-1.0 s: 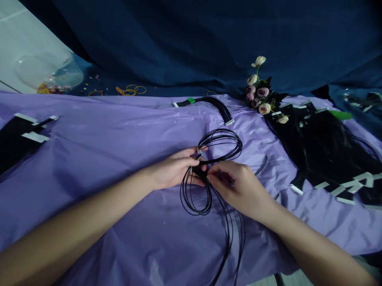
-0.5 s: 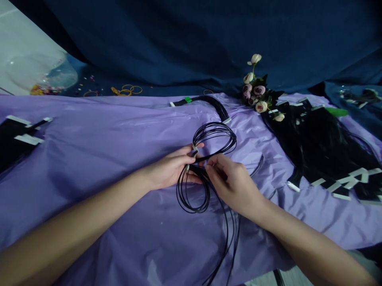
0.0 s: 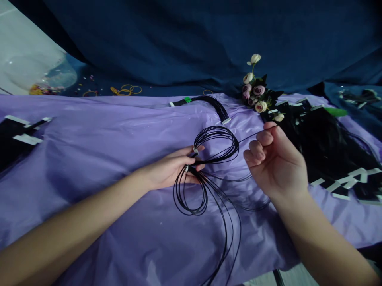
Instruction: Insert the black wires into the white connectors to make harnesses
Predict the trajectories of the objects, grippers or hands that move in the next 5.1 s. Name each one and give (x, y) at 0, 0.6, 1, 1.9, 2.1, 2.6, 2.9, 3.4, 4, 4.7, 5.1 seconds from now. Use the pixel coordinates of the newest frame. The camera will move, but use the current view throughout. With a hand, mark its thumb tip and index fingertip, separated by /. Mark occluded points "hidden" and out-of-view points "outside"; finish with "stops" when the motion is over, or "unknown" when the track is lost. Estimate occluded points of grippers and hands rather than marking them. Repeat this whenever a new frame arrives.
looped black wire harness with white connectors: (197, 165) (199, 167) stops
left hand: (197, 162)/(205, 150) (199, 164)/(205, 153) (199, 165)/(202, 158) (199, 165)/(202, 157) (200, 165)/(202, 157) (201, 167)/(203, 159) (200, 168)/(203, 158) (203, 172)/(206, 159) stops
right hand: (274, 130)/(254, 127) (223, 158)/(221, 159) (217, 159)/(214, 160) (214, 162)/(215, 164) (211, 165)/(210, 164) (208, 159)/(212, 160) (207, 161)/(209, 163) (206, 158)/(207, 171) (206, 158)/(210, 160) (204, 158)/(200, 157) (212, 161)/(203, 154)

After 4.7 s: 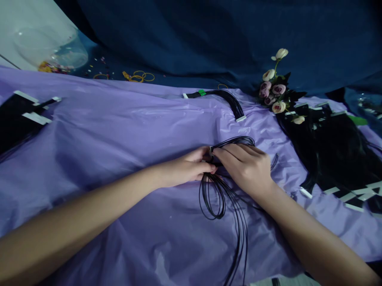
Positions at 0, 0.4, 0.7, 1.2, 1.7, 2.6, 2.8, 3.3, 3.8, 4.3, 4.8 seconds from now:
looped black wire harness with white connectors: (215, 166) (216, 166) (217, 165) (210, 158) (211, 159) (212, 155) (212, 155) (212, 159) (214, 164) stops
left hand: (217, 169)/(223, 155) (217, 167)/(222, 156) (218, 166)/(223, 155) (210, 155)/(217, 144) (210, 157)/(221, 145) (210, 153)/(216, 141) (210, 154)/(216, 142) (214, 156)/(218, 147) (217, 161)/(222, 153) (217, 162)/(220, 153) (217, 164)/(225, 151)
right hand: (221, 154)/(216, 153) (228, 158)/(220, 150) (230, 158)/(223, 151) (234, 176)/(232, 171) (230, 173)/(225, 168) (325, 152)/(311, 162) (323, 143)/(308, 152) (258, 161)/(250, 164) (231, 158)/(230, 167) (230, 157)/(229, 164) (225, 156)/(224, 154)

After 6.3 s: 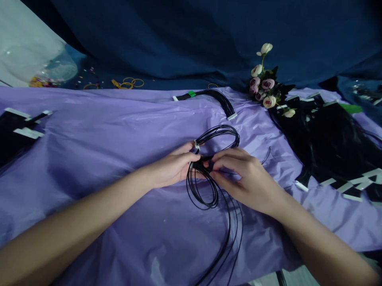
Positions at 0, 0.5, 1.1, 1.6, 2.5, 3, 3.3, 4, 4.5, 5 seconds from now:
looped black wire harness with white connectors: (201, 160) (201, 162) (201, 163) (202, 165) (204, 165) (206, 166) (206, 166) (207, 167) (206, 167) (200, 162)
left hand: (202, 157)/(209, 146) (202, 159)/(208, 147) (202, 159)/(209, 147) (205, 161)/(209, 154) (206, 161)/(209, 151) (207, 164)/(210, 149) (207, 165)/(209, 151) (207, 167)/(210, 155) (207, 168)/(210, 154) (202, 157)/(207, 149)
right hand: (215, 173)/(212, 172) (222, 161)/(223, 165) (303, 125)/(283, 135) (226, 157)/(225, 159) (224, 158)/(226, 160) (221, 160)/(224, 167) (222, 160)/(221, 160) (214, 161)/(214, 155) (214, 157)/(209, 154) (224, 176)/(218, 172)

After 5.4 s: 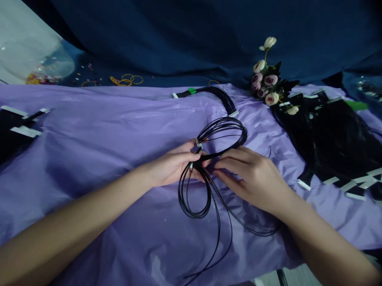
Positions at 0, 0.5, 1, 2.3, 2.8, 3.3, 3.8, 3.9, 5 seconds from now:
looped black wire harness with white connectors: (201, 160) (198, 158) (196, 152) (204, 160) (206, 161) (208, 162) (206, 161) (203, 159) (202, 160)
left hand: (203, 157)/(211, 144) (198, 155)/(213, 139) (195, 149)/(208, 134) (207, 159)/(207, 152) (209, 160)/(212, 151) (209, 165)/(215, 152) (207, 164)/(213, 151) (206, 160)/(211, 149) (204, 158)/(211, 148)
right hand: (220, 172)/(214, 169) (224, 171)/(220, 166) (340, 161)/(324, 168) (226, 155)/(225, 164) (227, 155)/(221, 153) (217, 159)/(212, 154) (220, 156)/(214, 149) (229, 158)/(224, 142) (218, 177)/(219, 179)

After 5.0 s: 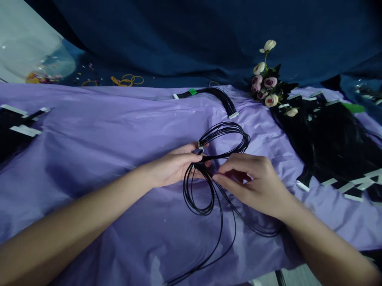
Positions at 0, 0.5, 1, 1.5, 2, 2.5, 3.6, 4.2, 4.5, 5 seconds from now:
right hand: (218, 178)/(219, 179) (216, 173)/(222, 183) (269, 137)/(260, 138) (280, 137)/(274, 153) (239, 158)/(251, 172) (237, 153)/(247, 168) (227, 163)/(246, 182) (231, 157)/(246, 169) (226, 159)/(231, 157) (222, 161)/(224, 160)

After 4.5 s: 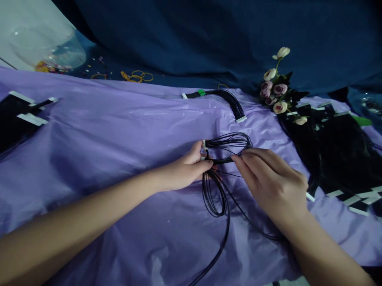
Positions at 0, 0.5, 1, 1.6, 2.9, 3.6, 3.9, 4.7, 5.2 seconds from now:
left hand: (215, 162)/(217, 149) (215, 163)/(218, 149) (214, 165)/(217, 143) (216, 166)/(220, 148) (217, 169)/(219, 159) (212, 159)/(216, 149) (212, 160)/(216, 147) (214, 162)/(223, 148) (210, 157)/(216, 144)
right hand: (236, 162)/(241, 161) (232, 165)/(233, 163) (231, 165)/(229, 175) (228, 164)/(224, 153) (223, 157)/(222, 158) (247, 165)/(251, 171) (248, 152)/(252, 156) (236, 195)/(233, 199) outside/(332, 175)

